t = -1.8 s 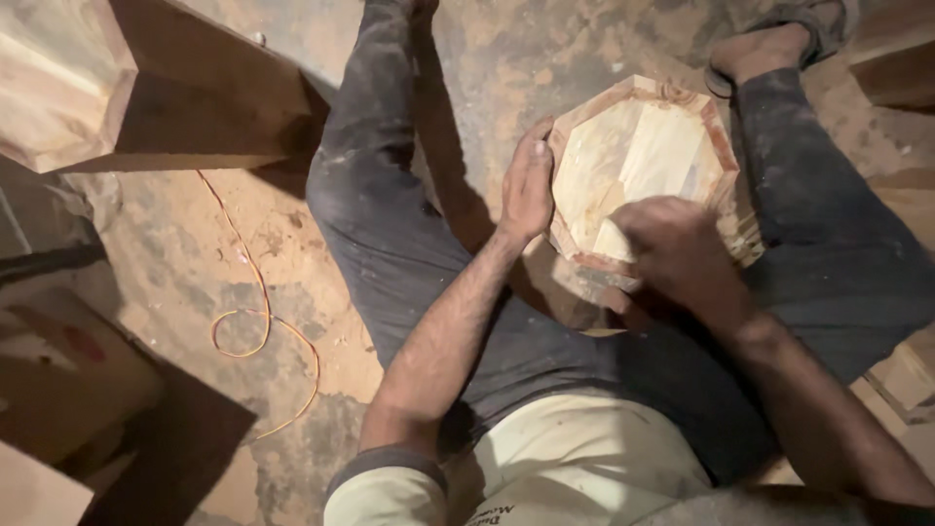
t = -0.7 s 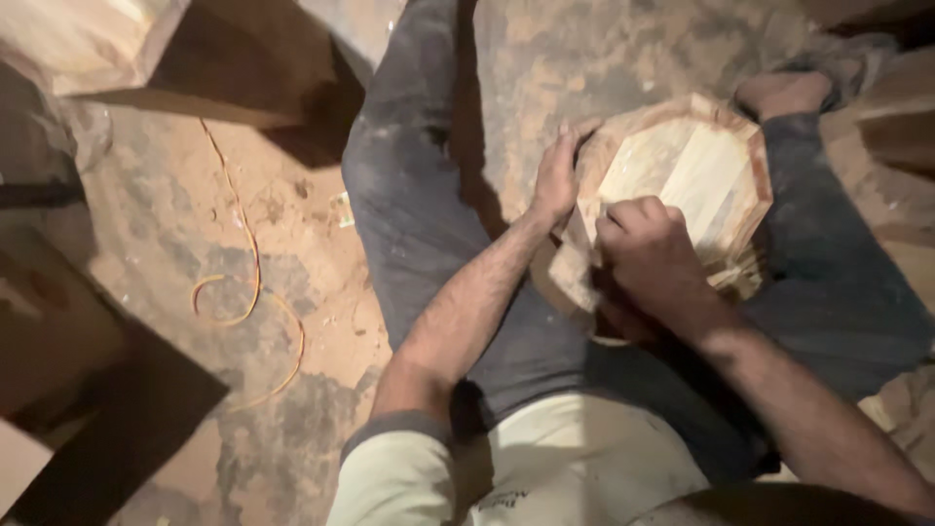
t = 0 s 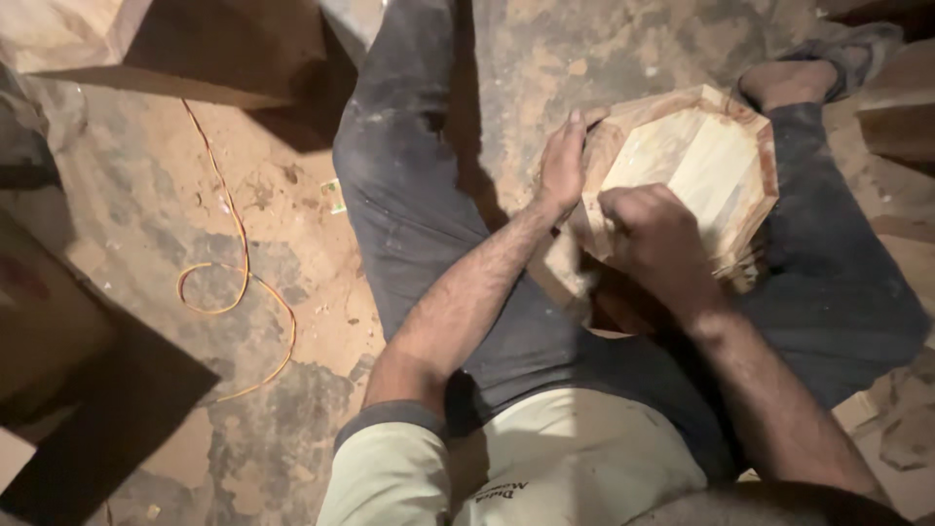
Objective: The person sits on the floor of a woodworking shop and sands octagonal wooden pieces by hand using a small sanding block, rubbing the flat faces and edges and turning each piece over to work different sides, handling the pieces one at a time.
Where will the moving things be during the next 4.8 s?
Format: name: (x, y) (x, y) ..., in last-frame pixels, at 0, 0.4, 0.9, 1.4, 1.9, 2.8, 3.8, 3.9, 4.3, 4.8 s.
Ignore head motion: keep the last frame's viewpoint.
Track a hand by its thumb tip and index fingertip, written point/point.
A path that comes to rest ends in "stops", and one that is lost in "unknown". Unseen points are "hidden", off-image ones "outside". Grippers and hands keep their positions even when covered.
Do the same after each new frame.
small scraper with yellowish tip: (606, 216) (610, 213) (633, 184) (620, 187) (643, 183) (637, 150) (637, 170) (670, 155) (645, 181) (651, 183)
right hand: (617, 218)/(608, 207) (622, 226)/(607, 210) (635, 195)/(633, 180) (625, 195)/(616, 183) (639, 183)/(640, 171) (648, 154)/(637, 130) (644, 167)/(638, 152) (663, 158)/(662, 144) (637, 181)/(634, 168) (651, 188)/(646, 173)

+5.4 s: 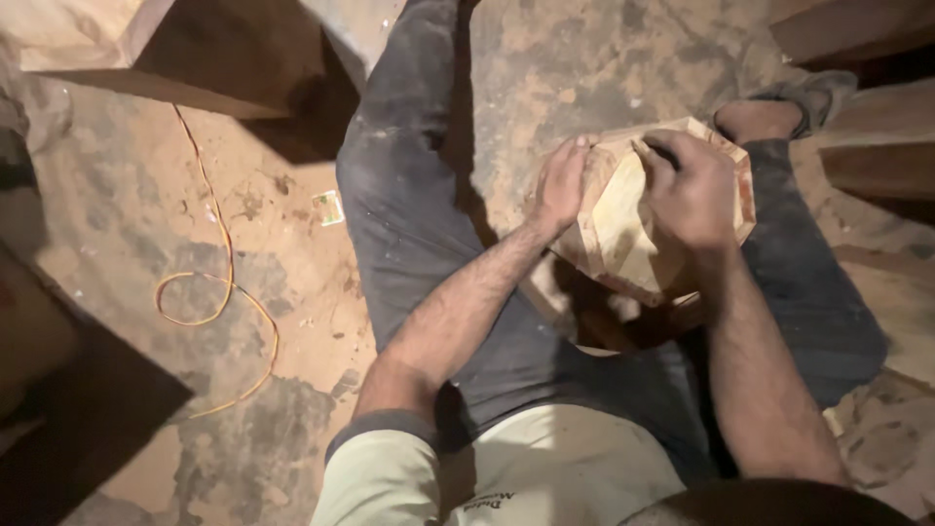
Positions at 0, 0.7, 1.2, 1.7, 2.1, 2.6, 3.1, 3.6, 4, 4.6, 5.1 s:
octagonal wooden piece with pale top: (650, 222) (651, 223) (640, 224) (626, 218) (615, 216) (618, 218) (599, 215) (576, 205) (612, 204) (605, 192) (600, 202)
small scraper with yellowish tip: (649, 149) (627, 181) (615, 288) (617, 286) (643, 256) (677, 217) (701, 174) (748, 217) (738, 186) (725, 147) (701, 114)
left hand: (579, 145)/(593, 144) (578, 140)/(594, 139) (564, 147)/(577, 144) (576, 151)/(579, 138) (570, 147)/(574, 134) (573, 147)/(575, 135) (565, 147)/(571, 137) (539, 132)/(545, 149) (583, 171)/(563, 146) (564, 153)/(556, 131) (513, 154)/(550, 163)
right hand: (651, 160)/(645, 142) (624, 185)/(620, 175) (635, 308)/(619, 284) (629, 300)/(616, 275) (624, 296)/(611, 280) (685, 230)/(686, 209) (708, 184)/(698, 165) (747, 220)/(750, 206) (732, 184)/(740, 172) (743, 147)/(717, 141) (750, 84)/(734, 79)

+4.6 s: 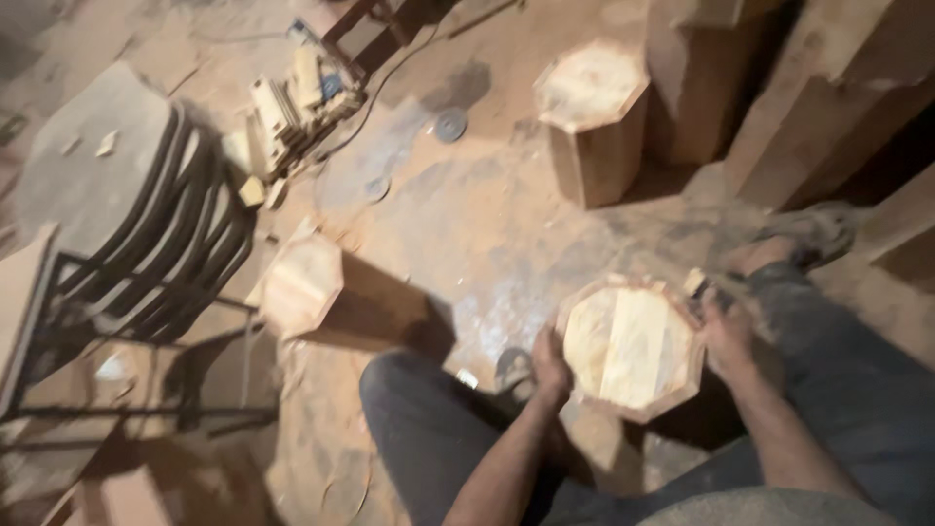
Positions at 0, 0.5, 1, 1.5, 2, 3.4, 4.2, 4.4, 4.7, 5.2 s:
octagonal wooden piece with pale top: (631, 351) (628, 348) (577, 337) (505, 14) outside outside (528, 33) stops
small scraper with yellowish tip: (700, 288) (679, 271) (621, 252) outside outside (575, 5) (705, 307) (670, 286) (623, 258) (581, 137)
left hand: (556, 324)/(554, 312) (547, 339)/(588, 341) (539, 334)/(587, 327) (461, 71)/(503, 46) outside outside (610, 331)/(611, 313) (632, 388)/(645, 359) (618, 391)/(632, 361) (572, 337)/(576, 305)
right hand: (706, 283)/(697, 285) (698, 240)/(692, 241) (623, 269)/(624, 250) outside outside (587, 25)/(575, 1) (702, 291)/(718, 290) (670, 283)/(673, 281) (621, 257)/(624, 250) (580, 140)/(587, 126)

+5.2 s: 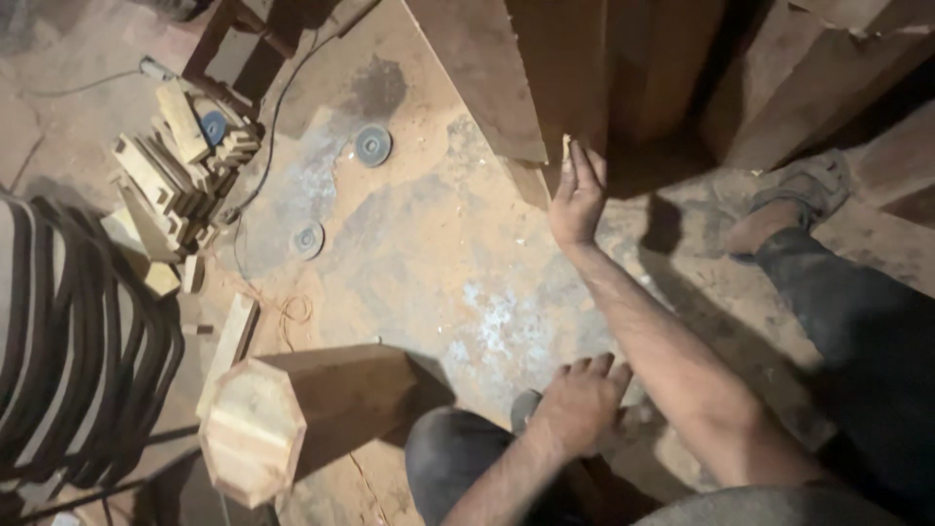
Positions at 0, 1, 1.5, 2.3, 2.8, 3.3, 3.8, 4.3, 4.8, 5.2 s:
small scraper with yellowish tip: (568, 150) (665, 254) (702, 306) (887, 243) outside outside outside (933, 338) outside outside
left hand: (632, 419)/(621, 370) (647, 355)/(624, 348) (703, 328)/(706, 339) (883, 270)/(876, 285) outside outside outside (910, 360)/(890, 355) (930, 412)/(889, 397) outside/(897, 412)
right hand: (569, 155)/(573, 135) (666, 257)/(664, 245) (867, 439)/(854, 408) outside outside outside outside outside outside outside

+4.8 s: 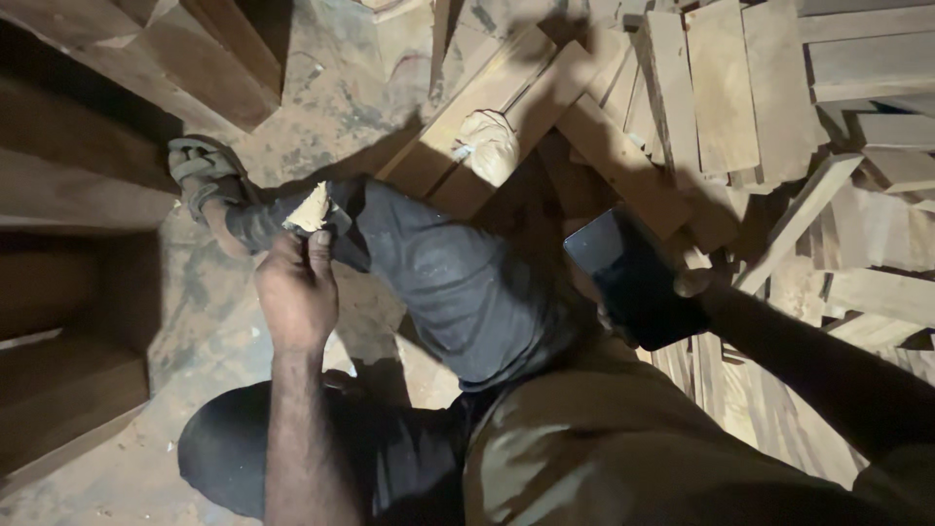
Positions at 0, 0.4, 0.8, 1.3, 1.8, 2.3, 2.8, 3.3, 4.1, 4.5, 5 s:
small scraper with yellowish tip: (314, 215) (330, 217) (338, 218) (350, 222) (358, 233) (361, 236) (368, 236) (386, 244) (457, 299) (498, 309) (514, 307)
smartphone: (636, 281) (631, 279) (630, 279) (627, 283) (627, 287) (627, 291) (627, 289) (634, 290) (587, 307) (561, 316) (554, 294)
left hand: (323, 232)/(313, 247) (335, 235)/(323, 249) (343, 238)/(328, 256) (352, 240)/(334, 251) (359, 251)/(341, 261) (361, 254)/(346, 260) (366, 255)/(350, 264) (384, 262)/(374, 261) (457, 318)/(465, 305) (498, 320)/(496, 322) (514, 319)/(514, 313)
right hand: (676, 286)/(600, 297) (675, 290)/(599, 291) (671, 289)/(598, 283) (667, 286)/(597, 280) (667, 290)/(598, 276) (665, 294)/(600, 274) (659, 293)/(619, 287) (664, 304)/(652, 308) (625, 362)/(584, 318) (587, 357)/(570, 324) (580, 325)/(562, 287)

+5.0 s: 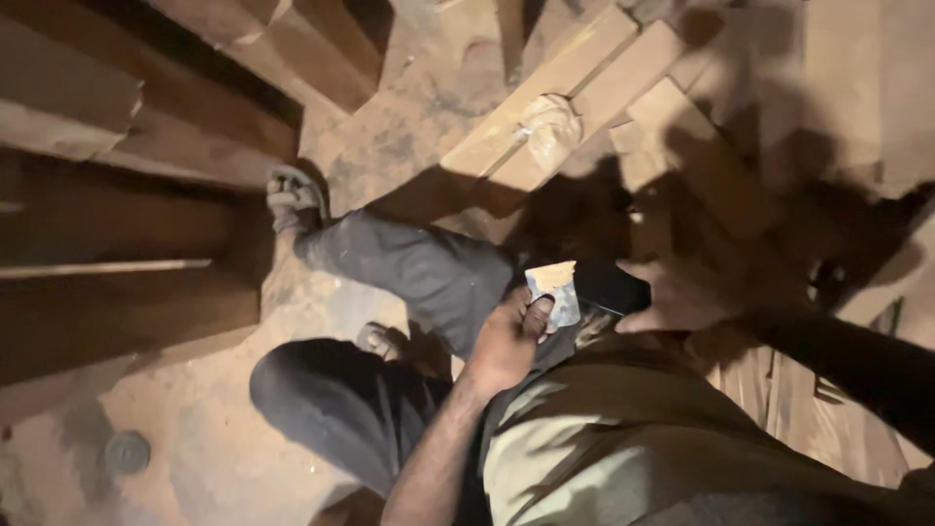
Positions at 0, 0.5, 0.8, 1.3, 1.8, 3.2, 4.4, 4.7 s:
small scraper with yellowish tip: (552, 292) (550, 291) (555, 295) (519, 304) (452, 333) hidden (351, 72) (344, 62)
smartphone: (611, 289) (630, 315) (594, 302) hidden hidden hidden hidden hidden
octagonal wooden piece with reddish striped top: (470, 38) (470, 38) (470, 38) (470, 38) (470, 38) (470, 38) (409, 139) (399, 151)
left hand: (548, 304)/(554, 299) (549, 301)/(559, 296) (548, 307)/(557, 295) (512, 315)/(526, 307) (450, 348)/(468, 339) (442, 338)/(442, 332) (438, 280)/(440, 276) (392, 196)/(402, 200)
right hand: (633, 325)/(623, 283) (654, 351)/(616, 288) (591, 343)/(580, 289) (622, 352)/(574, 298) (571, 358)/(576, 343) outside (369, 75)/(381, 64) (358, 60)/(364, 49)

